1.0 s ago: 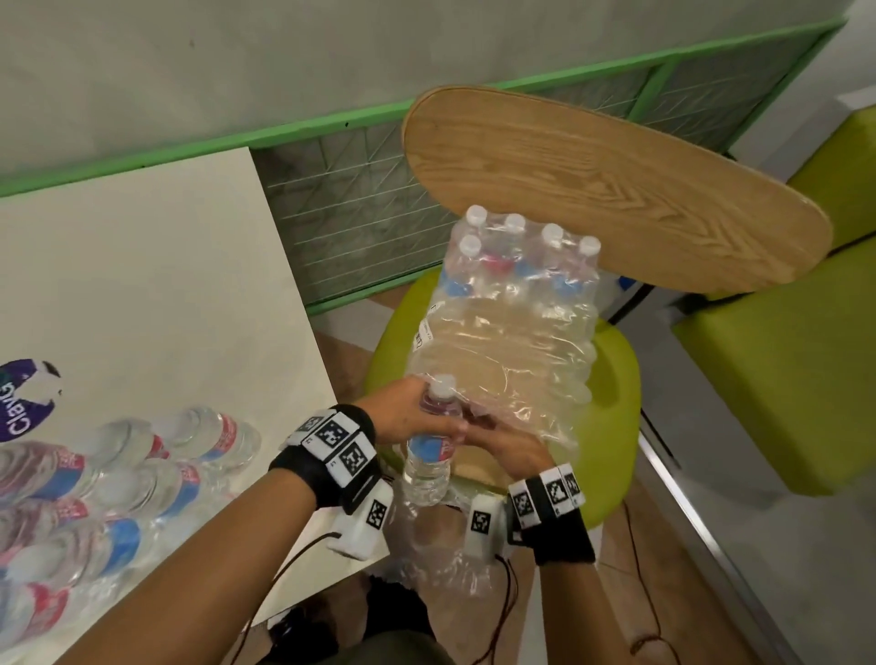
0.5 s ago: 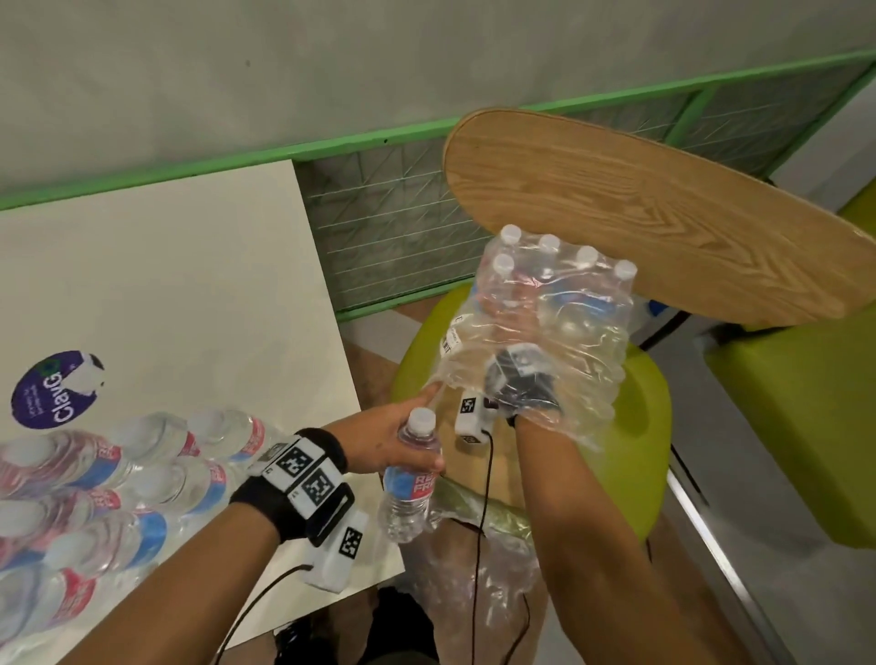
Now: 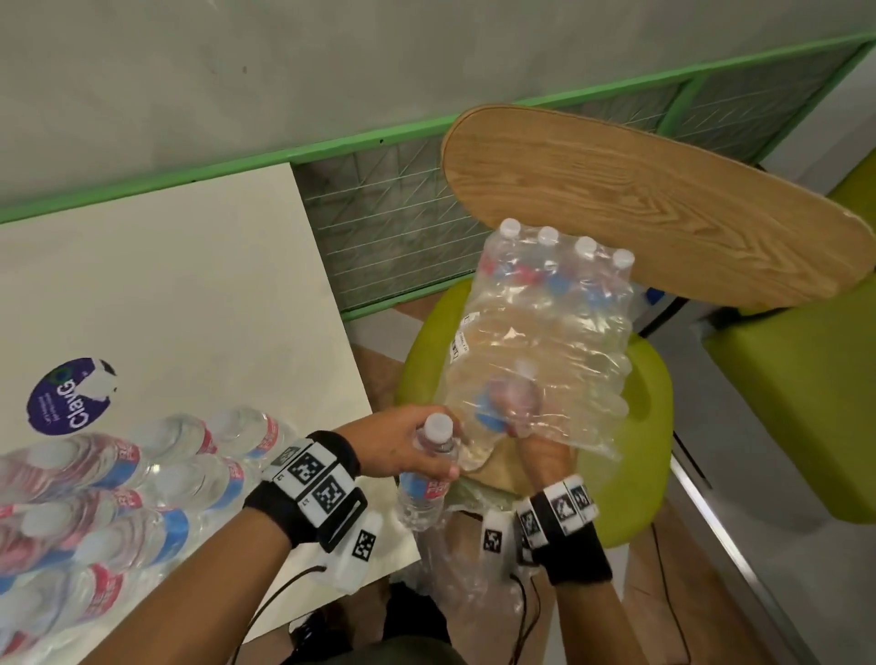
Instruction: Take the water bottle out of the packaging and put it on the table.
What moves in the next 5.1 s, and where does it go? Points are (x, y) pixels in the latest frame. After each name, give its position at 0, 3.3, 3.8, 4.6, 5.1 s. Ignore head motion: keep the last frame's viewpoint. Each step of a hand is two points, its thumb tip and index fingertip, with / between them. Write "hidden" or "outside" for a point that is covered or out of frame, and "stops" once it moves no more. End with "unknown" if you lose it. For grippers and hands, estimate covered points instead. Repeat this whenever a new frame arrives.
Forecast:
small water bottle: (427, 473) hidden hidden hidden (248, 530)
small water bottle: (498, 409) hidden hidden hidden (309, 515)
small water bottle: (608, 291) (485, 405) (457, 427) (353, 525) outside
small water bottle: (572, 278) (572, 278) (534, 354) (451, 521) (294, 598)
left hand: (460, 473)/(465, 440) (503, 402)/(489, 405) (480, 431)/(466, 390) (363, 564)/(384, 471) outside/(185, 603)

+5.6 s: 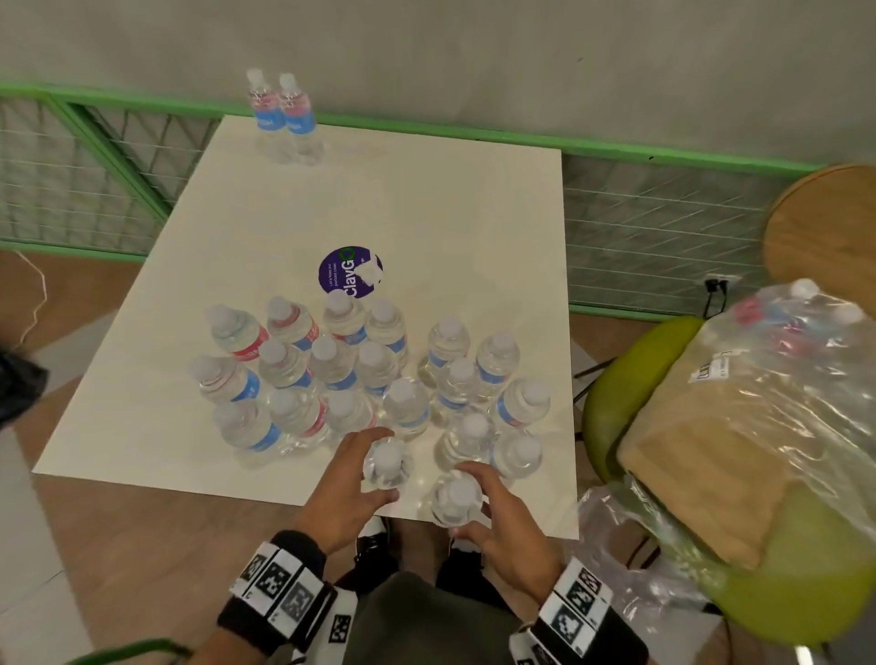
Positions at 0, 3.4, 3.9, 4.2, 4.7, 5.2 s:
clear plastic bottle packaging: (766, 418) hidden (738, 422) stops
small water bottle: (814, 332) (641, 457) (650, 456) (651, 460) (540, 501) (228, 474)
small water bottle: (769, 304) hidden (706, 466) (664, 506) (575, 529) (334, 538)
left hand: (398, 495)/(395, 436) (666, 484)/(668, 410) (668, 487)/(675, 427) (653, 502)/(676, 431) (563, 538)/(579, 456) (261, 522)/(241, 430)

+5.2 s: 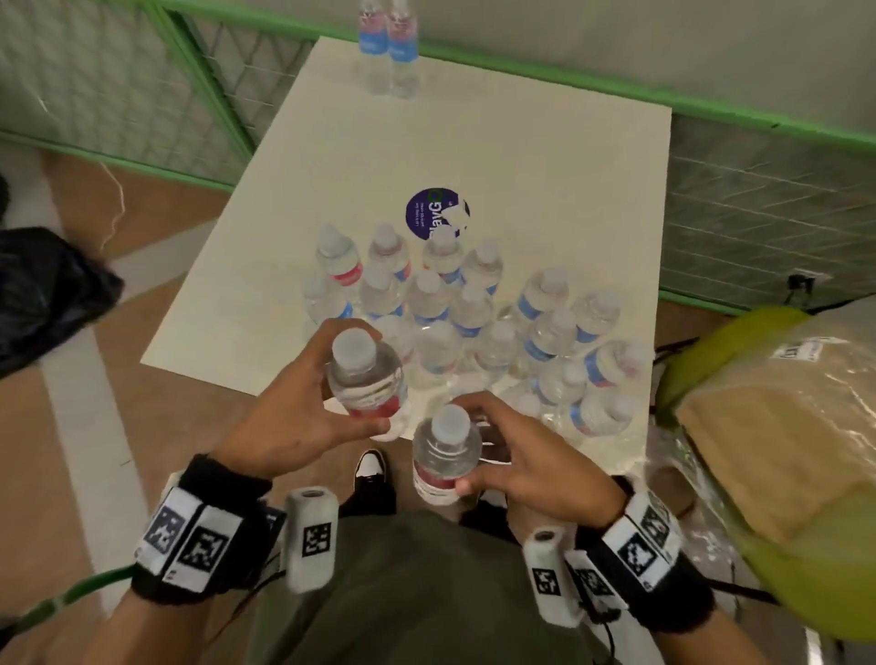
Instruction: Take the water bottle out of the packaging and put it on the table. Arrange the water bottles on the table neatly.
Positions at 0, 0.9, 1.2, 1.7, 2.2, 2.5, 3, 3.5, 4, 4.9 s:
small water bottle: (365, 378) (307, 361) stops
small water bottle: (446, 455) (374, 384) stops
small water bottle: (338, 258) (338, 258) (338, 258) (338, 258) (331, 242) (326, 142) (360, 90) (365, 90) (361, 82) (362, 58)
small water bottle: (390, 254) (390, 254) (390, 254) (390, 254) (383, 255) (385, 174) (428, 91) (434, 97) (430, 91) (432, 64)
left hand: (390, 427)/(378, 340) (310, 389)/(307, 337) (255, 380)/(274, 319) (324, 227)/(334, 191) (322, 221)/(335, 209) (315, 116)/(331, 105) (332, 61)/(357, 73) (369, 79)/(381, 68) (355, 61)/(369, 46) (359, 34)/(368, 22)
right hand: (454, 487)/(442, 411) (362, 408)/(384, 365) (360, 424)/(388, 368) (376, 229)/(374, 211) (374, 233)/(374, 221) (383, 126)/(387, 126) (442, 66)/(424, 66) (430, 78)/(434, 61) (429, 71)/(430, 57) (435, 44)/(437, 30)

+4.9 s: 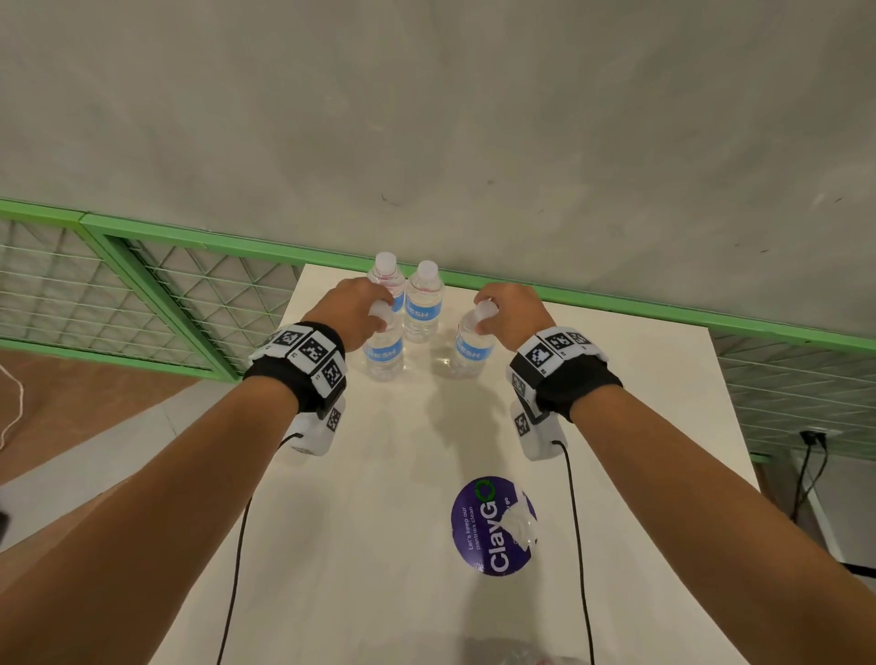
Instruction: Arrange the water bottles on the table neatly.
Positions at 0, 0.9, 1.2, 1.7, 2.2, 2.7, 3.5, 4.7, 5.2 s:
small water bottle: (383, 343) (380, 333) (379, 331) (378, 330) (378, 330) (374, 321) stops
small water bottle: (472, 341) (460, 309) stops
small water bottle: outside outside outside outside outside outside (402, 620) (413, 368) (418, 343)
small water bottle: outside outside outside outside outside outside (515, 565) (500, 366) (504, 321)
left hand: (382, 323)/(389, 301) (377, 311)/(385, 287) (374, 311)/(386, 287) (376, 313)/(387, 288) (375, 318)/(387, 281) (443, 590)/(453, 564) (405, 631)/(420, 603) (412, 360)/(428, 329) (415, 319)/(434, 299)
right hand: (480, 328)/(477, 306) (467, 297)/(462, 276) (466, 296)/(460, 274) (465, 296)/(461, 274) (466, 305)/(463, 261) (512, 591)/(489, 544) (526, 546)/(528, 535) (512, 356)/(509, 335) (513, 310)/(515, 296)

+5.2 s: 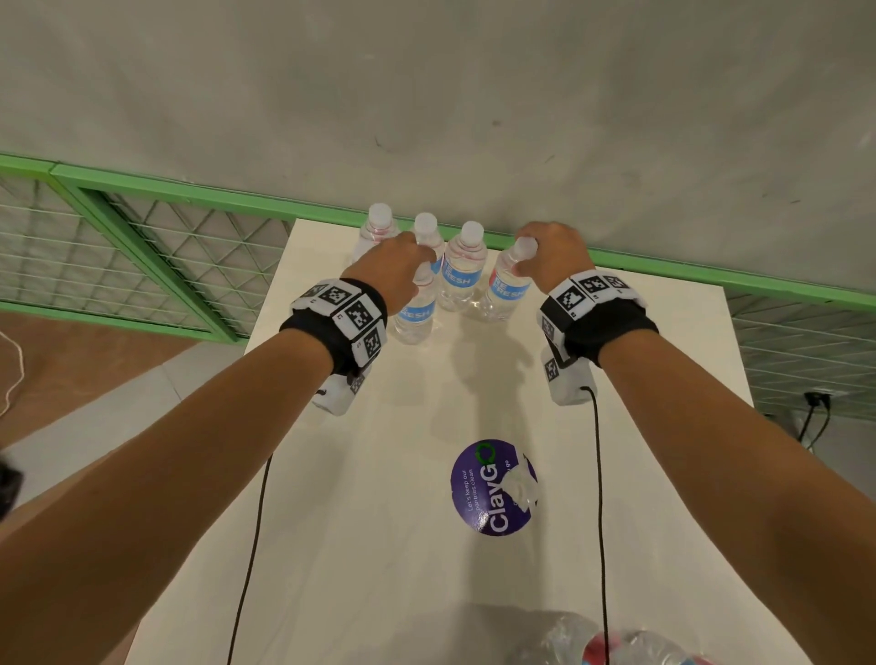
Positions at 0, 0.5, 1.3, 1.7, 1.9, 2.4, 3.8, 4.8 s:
small water bottle: (416, 303) (416, 298) (416, 296) (415, 283) stops
small water bottle: outside outside outside outside outside outside (455, 330) (457, 307)
small water bottle: outside outside outside outside outside outside (542, 319) (540, 282)
left hand: (412, 278)/(432, 255) (411, 273)/(434, 243) (409, 277)/(435, 245) (458, 409)/(473, 375) outside outside (465, 322)/(476, 288) (465, 292)/(480, 257)
right hand: (518, 268)/(520, 252) (515, 262)/(517, 238) (510, 264)/(514, 233) (517, 391)/(513, 357) outside/(552, 643) outside (561, 318)/(564, 280) (550, 280)/(560, 249)

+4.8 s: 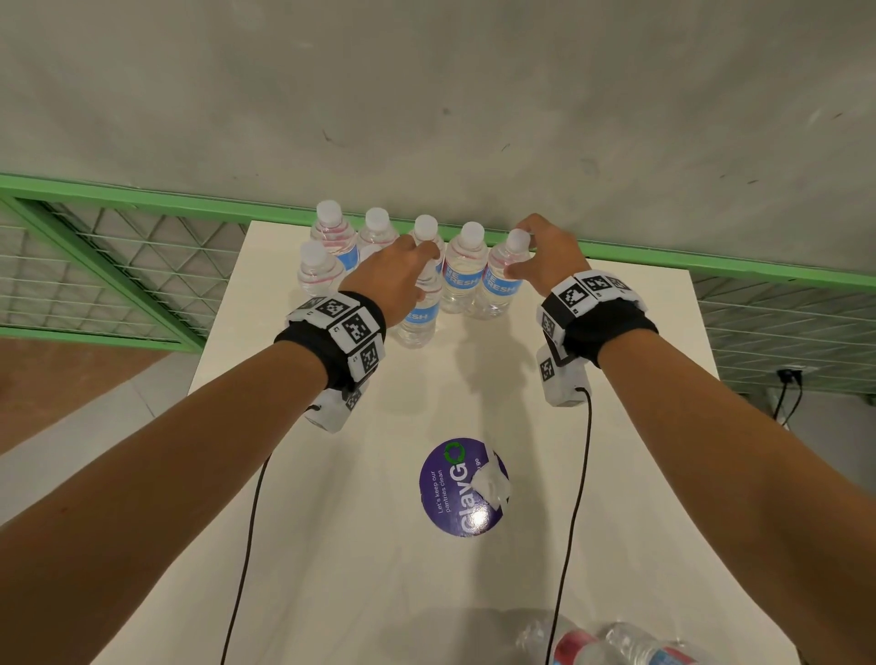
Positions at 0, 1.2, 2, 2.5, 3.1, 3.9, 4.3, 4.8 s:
small water bottle: (419, 304) (418, 279) (418, 279) (418, 279) (418, 279) (418, 279) (418, 279) hidden
small water bottle: outside outside outside (426, 419) (434, 398) (471, 325) (468, 317) (469, 312)
small water bottle: outside outside (548, 573) (518, 419) (520, 405) (556, 299) (548, 283) (545, 280)
left hand: (420, 289)/(434, 252) (388, 532)/(395, 528) outside (442, 392)/(419, 371) (439, 384)/(453, 350) (471, 312)/(489, 275) (467, 299)/(487, 264) (466, 296)/(482, 264)
right hand: (509, 273)/(519, 239) (554, 560)/(546, 528) (567, 563)/(561, 542) (535, 416)/(524, 386) (528, 412)/(532, 373) (566, 301)/(579, 264) (558, 289)/(569, 250) (555, 287)/(563, 247)

